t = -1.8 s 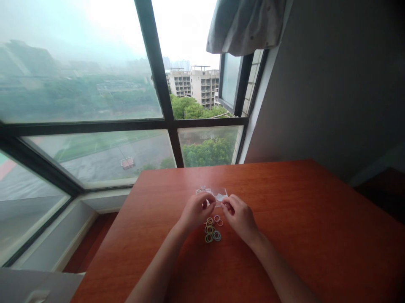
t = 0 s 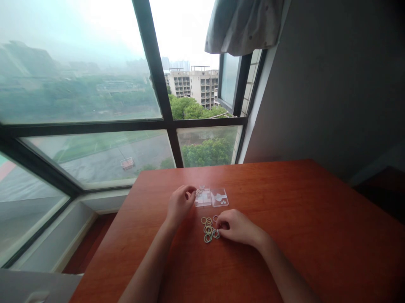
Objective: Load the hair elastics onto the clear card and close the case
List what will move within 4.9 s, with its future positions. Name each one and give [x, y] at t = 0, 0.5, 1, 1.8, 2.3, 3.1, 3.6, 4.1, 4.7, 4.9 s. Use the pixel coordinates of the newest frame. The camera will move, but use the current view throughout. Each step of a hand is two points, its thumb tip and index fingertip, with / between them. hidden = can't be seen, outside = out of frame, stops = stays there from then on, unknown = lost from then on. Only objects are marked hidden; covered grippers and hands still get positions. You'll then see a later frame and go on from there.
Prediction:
blue hair elastic: [216, 233] [218, 222] [217, 207] hidden hidden hidden hidden hidden hidden hidden
pale green hair elastic: hidden [215, 230] [215, 230] [215, 230] [216, 230] [218, 206] [201, 197] hidden hidden hidden
left hand: [194, 193]/[196, 193] [195, 194]/[197, 193] [215, 209]/[215, 211] [195, 198]/[196, 199] [195, 197]/[196, 198] [215, 210]/[217, 210] [200, 198]/[200, 199] [195, 197]/[195, 198] stops
right hand: [221, 231]/[218, 233] [221, 221]/[220, 223] [220, 209]/[222, 212] [218, 218]/[219, 221] [219, 230]/[217, 230] [221, 208]/[222, 210] [222, 210]/[222, 211] [224, 227]/[221, 227] [221, 234]/[220, 233] [223, 235]/[222, 235]

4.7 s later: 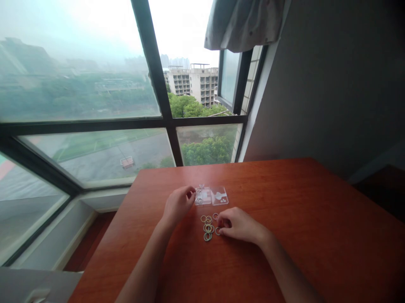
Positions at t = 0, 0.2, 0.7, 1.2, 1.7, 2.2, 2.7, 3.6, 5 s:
pale mint hair elastic: [218, 231] [220, 232] [219, 210] [207, 199] hidden hidden hidden hidden hidden
green hair elastic: hidden hidden [209, 229] [209, 229] [209, 229] [211, 228] [215, 220] [200, 196] hidden
light blue hair elastic: [207, 237] [207, 237] [207, 237] [207, 237] [207, 237] [207, 237] [207, 237] [207, 237] [217, 210]
left hand: [194, 194]/[196, 195] [195, 195]/[195, 196] [207, 202]/[208, 204] [207, 202]/[207, 205] [194, 196]/[195, 197] [193, 194]/[193, 196] [194, 195]/[195, 196] [198, 195]/[199, 197] [204, 197]/[206, 199]
right hand: [221, 232]/[220, 231] [223, 233]/[222, 233] [220, 211]/[221, 214] [219, 210]/[219, 211] [216, 225]/[215, 226] [216, 228]/[215, 228] [220, 222]/[218, 224] [221, 207]/[220, 210] [219, 210]/[219, 211]

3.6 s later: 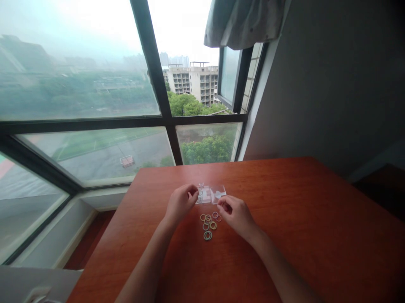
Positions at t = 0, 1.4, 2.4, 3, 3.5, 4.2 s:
light blue hair elastic: [207, 236] [216, 209] hidden hidden hidden hidden
pale green hair elastic: [208, 235] [208, 235] [208, 235] [213, 234] [216, 233] [216, 221]
right hand: [220, 206]/[219, 209] [218, 208]/[218, 210] [218, 211]/[218, 214] [216, 231]/[213, 231] [218, 222]/[216, 225] [219, 219]/[217, 221]

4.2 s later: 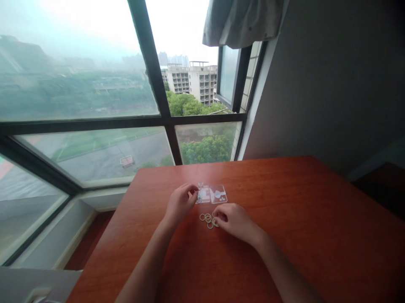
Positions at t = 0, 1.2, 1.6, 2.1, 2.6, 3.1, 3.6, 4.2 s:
pale green hair elastic: [215, 221] [200, 195] hidden hidden hidden hidden hidden hidden
light blue hair elastic: [210, 225] [210, 225] [210, 225] [210, 225] [210, 228] [217, 210] [216, 203] hidden
left hand: [196, 193]/[198, 193] [198, 194]/[199, 195] [194, 196]/[196, 197] [194, 195]/[195, 196] [194, 195]/[195, 196] [201, 196]/[202, 198] [214, 205]/[214, 208] [194, 195]/[195, 196]
right hand: [219, 218]/[217, 221] [220, 207]/[219, 209] [219, 210]/[218, 212] [214, 224]/[211, 222] [213, 225]/[212, 226] [219, 210]/[218, 212] [220, 204]/[219, 206] [217, 215]/[215, 216]

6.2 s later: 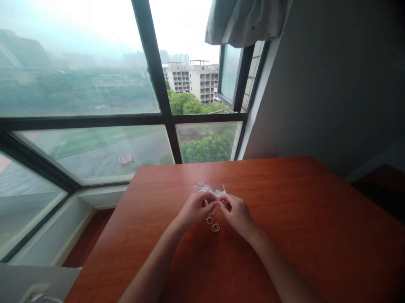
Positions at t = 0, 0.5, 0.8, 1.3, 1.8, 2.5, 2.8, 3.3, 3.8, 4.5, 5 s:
pink hair elastic: [218, 200] [201, 190] hidden hidden hidden hidden hidden hidden hidden hidden hidden
pink hair elastic: [212, 212] [212, 212] [212, 210] [215, 210] [216, 199] [207, 194] hidden hidden hidden hidden hidden
pink hair elastic: hidden hidden hidden hidden hidden hidden [208, 214] [208, 213] [219, 197] [202, 188] hidden
left hand: [216, 204]/[216, 207] [200, 189]/[201, 190] [201, 186]/[202, 185] [197, 190]/[200, 188] [213, 201]/[215, 202] [206, 196]/[207, 198] [200, 189]/[200, 191] [200, 186]/[201, 186] [216, 199]/[216, 201] [201, 186]/[200, 188] [200, 188]/[200, 189]
right hand: [220, 203]/[219, 205] [219, 208]/[217, 209] [215, 211]/[215, 211] [217, 211]/[215, 213] [220, 203]/[219, 205] [215, 207]/[214, 208] [208, 214]/[210, 214] [208, 214]/[208, 215] [222, 198]/[222, 200] [217, 205]/[216, 207] [216, 214]/[214, 215]

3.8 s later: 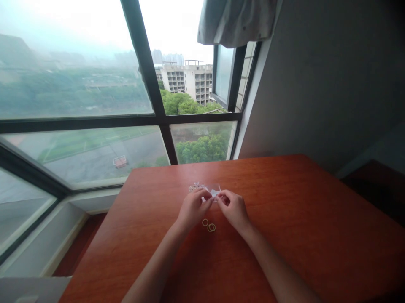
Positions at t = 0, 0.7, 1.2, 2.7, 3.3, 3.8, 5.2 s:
pink hair elastic: [215, 197] [198, 189] hidden hidden hidden hidden hidden
yellow hair elastic: [212, 227] [212, 227] [212, 227] [214, 200] hidden hidden hidden
yellow hair elastic: [210, 227] [210, 227] [210, 227] [210, 227] [209, 221] [212, 208] hidden
left hand: [211, 199]/[211, 201] [196, 186]/[195, 189] [195, 189]/[196, 190] [200, 197]/[202, 198] [195, 194]/[196, 194] [200, 194]/[202, 194] [194, 193]/[196, 193]
right hand: [218, 198]/[218, 200] [213, 205]/[211, 207] [212, 214]/[210, 215] [216, 203]/[214, 205] [211, 219]/[210, 221] [215, 208]/[214, 209] [206, 216]/[206, 217]

